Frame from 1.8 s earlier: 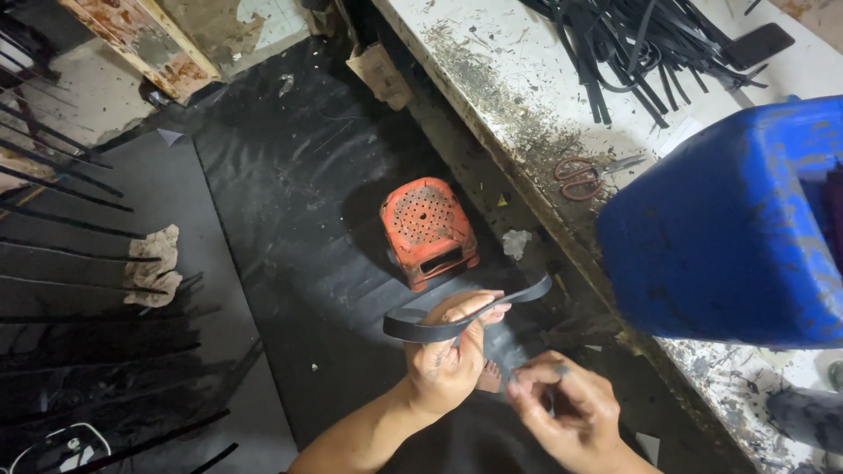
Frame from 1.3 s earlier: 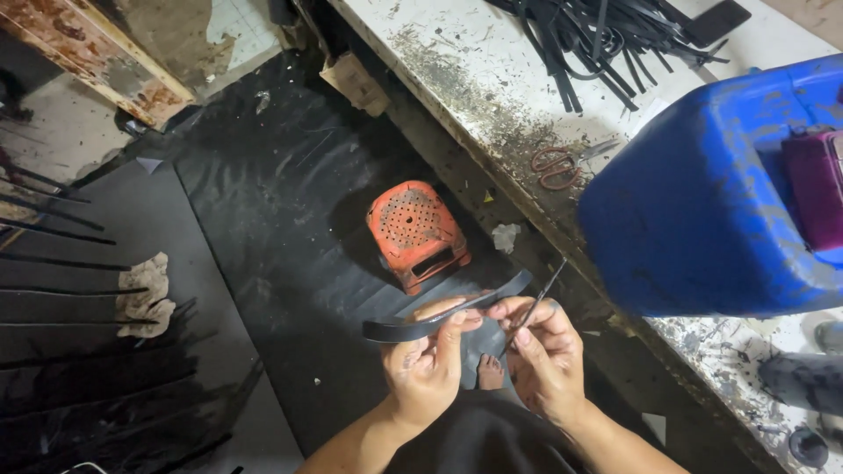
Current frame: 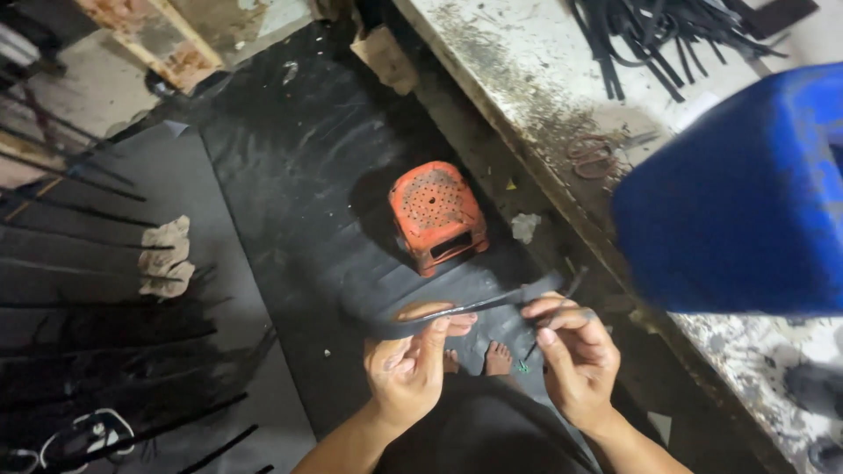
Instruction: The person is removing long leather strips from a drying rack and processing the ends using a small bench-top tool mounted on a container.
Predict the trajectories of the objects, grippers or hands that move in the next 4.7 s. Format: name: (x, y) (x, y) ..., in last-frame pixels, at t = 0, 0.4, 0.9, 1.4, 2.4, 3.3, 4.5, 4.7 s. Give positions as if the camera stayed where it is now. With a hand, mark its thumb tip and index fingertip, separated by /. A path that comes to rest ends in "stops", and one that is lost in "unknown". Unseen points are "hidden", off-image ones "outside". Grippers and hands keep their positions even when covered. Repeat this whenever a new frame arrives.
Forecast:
black leather strip: (458, 309) (462, 326) (462, 335) (461, 337) (463, 327) (427, 283) (412, 292) (394, 293)
thin metal applicator rod: (556, 311) (531, 319) (528, 335) (503, 356) (524, 377) outside hidden hidden
left hand: (444, 318)/(460, 327) (465, 325)/(469, 320) (472, 327)/(482, 321) (476, 330)/(483, 323) (478, 326)/(492, 322) (432, 306)/(443, 308) (366, 326)/(358, 329) (392, 314)/(395, 327)
right hand: (546, 333)/(546, 334) (538, 360)/(541, 370) (543, 373)/(551, 386) (516, 389)/(531, 400) (532, 388)/(559, 387) outside (480, 267)/(481, 283) (446, 279)/(449, 293)

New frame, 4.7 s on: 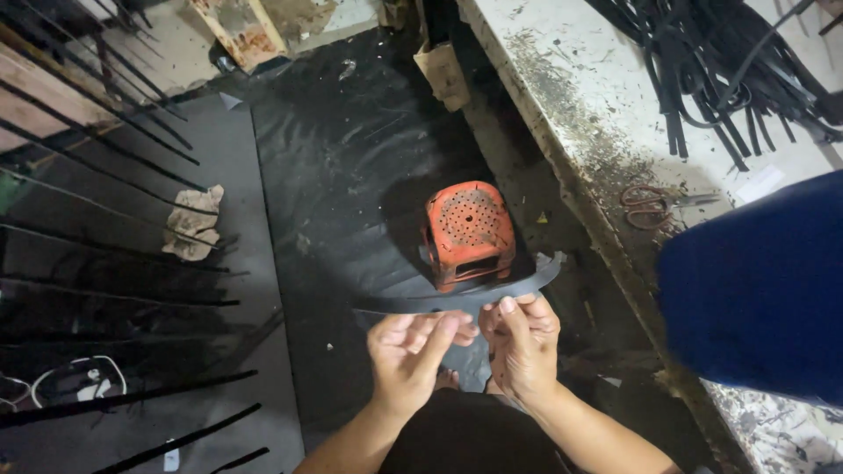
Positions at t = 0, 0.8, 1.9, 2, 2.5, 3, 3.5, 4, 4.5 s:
black leather strip: (454, 302) (424, 294) (440, 295) (441, 296) (451, 297) (474, 288) (492, 290) (478, 302) (496, 276)
left hand: (452, 322)/(453, 336) (413, 309)/(426, 326) (389, 313)/(402, 332) (392, 314)/(406, 330) (402, 317)/(417, 330) (385, 317)/(399, 324) (408, 333)/(372, 325) (418, 321)/(429, 336) (371, 311)/(379, 323)
right hand: (507, 298)/(506, 313) (486, 282)/(483, 294) (506, 290)/(506, 291) (509, 289)/(511, 288) (522, 292)/(523, 294) (589, 280)/(595, 277) (563, 294)/(565, 280) (527, 303)/(531, 299) (643, 262)/(649, 269)

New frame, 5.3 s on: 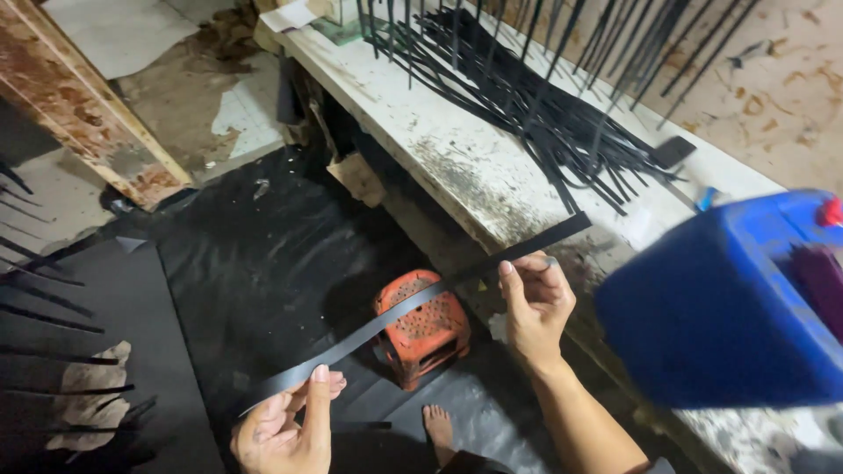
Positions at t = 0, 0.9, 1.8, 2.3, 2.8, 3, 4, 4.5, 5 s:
black leather strip: (402, 309) (382, 114) outside outside outside outside outside outside outside
left hand: (326, 367)/(327, 385) (313, 127)/(315, 149) unknown
right hand: (507, 264)/(515, 269) (470, 96)/(478, 102) outside outside outside outside unknown

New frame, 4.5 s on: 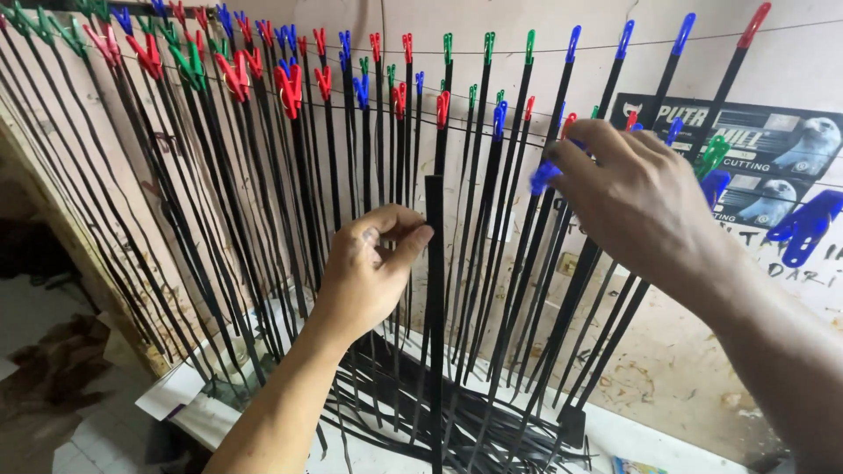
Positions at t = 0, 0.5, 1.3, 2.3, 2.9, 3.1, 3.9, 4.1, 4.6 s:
black leather strip: (436, 342) (410, 328) (409, 313) (411, 306) (403, 310) (392, 313) (360, 318) stops
blue clothespin: (545, 174) (421, 124) (420, 120) (419, 129) (412, 121) (397, 119) (366, 114) (365, 116) (351, 110)
left hand: (428, 242)/(425, 237) (416, 229)/(416, 221) (417, 201)/(414, 216) (420, 190)/(420, 200) (400, 212)/(409, 207) (385, 239)/(394, 218) (366, 282)/(370, 248) (367, 286)/(370, 251) (375, 307)/(371, 271)
right hand: (558, 174)/(558, 142) (422, 109)/(422, 97) (414, 83)/(416, 82) (410, 102)/(422, 94) (401, 95)/(413, 85) (386, 92)/(393, 84) (351, 89)/(359, 88) (348, 88)/(363, 87) (372, 154)/(375, 134)

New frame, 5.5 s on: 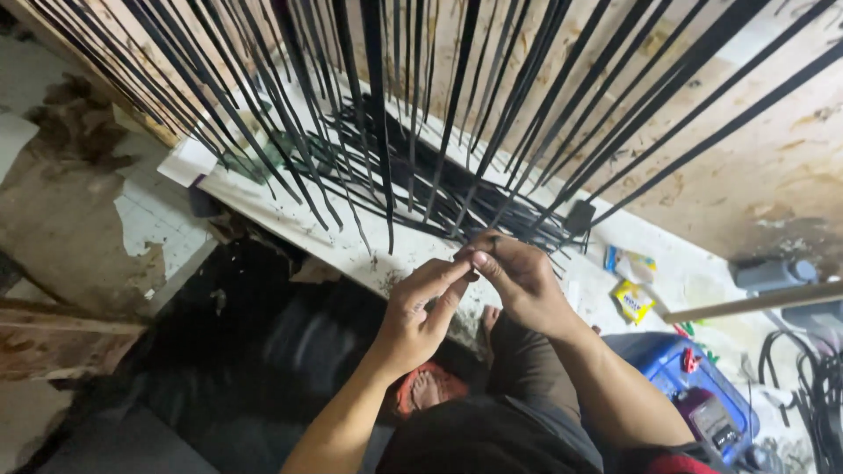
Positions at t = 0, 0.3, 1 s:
left hand: (467, 283)/(481, 260) (481, 324)/(491, 296) (474, 335)/(466, 349)
right hand: (472, 254)/(458, 262) (501, 283)/(489, 295) (499, 334)/(501, 336)

